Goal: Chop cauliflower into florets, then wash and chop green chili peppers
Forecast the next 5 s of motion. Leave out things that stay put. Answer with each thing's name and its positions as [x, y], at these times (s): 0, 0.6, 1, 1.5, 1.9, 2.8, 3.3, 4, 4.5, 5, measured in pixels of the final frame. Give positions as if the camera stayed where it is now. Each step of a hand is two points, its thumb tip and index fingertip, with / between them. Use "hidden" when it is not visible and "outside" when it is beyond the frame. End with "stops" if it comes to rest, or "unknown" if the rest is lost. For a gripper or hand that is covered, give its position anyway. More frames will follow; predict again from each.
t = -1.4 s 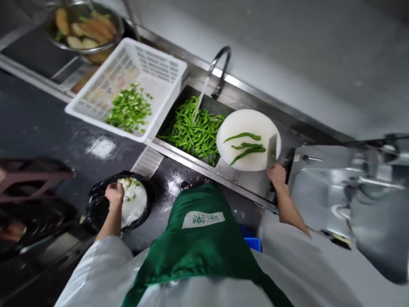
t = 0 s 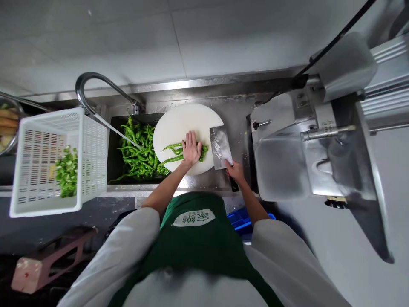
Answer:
steel cleaver: [220, 148] [210, 147] [209, 152] [203, 149] [201, 157] [207, 162] [205, 162] [198, 160] [197, 160] [195, 159]
bunch of long green chili peppers: [187, 153] [186, 151] [184, 153] [186, 151] [188, 155] [198, 159] stops
left hand: [199, 144]/[194, 133] [201, 142]/[194, 132] [198, 144]/[195, 133] [195, 147]/[189, 135] [192, 148]/[186, 138] [195, 153]/[191, 141] [194, 154]/[193, 143] [191, 151]/[186, 140] [188, 152]/[184, 141] [184, 152]/[180, 140]
right hand: [223, 160]/[226, 166] [215, 163]/[219, 168] [210, 164]/[212, 170] [206, 165]/[209, 171] [203, 170]/[208, 177] [209, 177]/[213, 184] [207, 175]/[212, 180] [200, 175]/[204, 182] [201, 179]/[205, 186] [196, 177]/[198, 185]

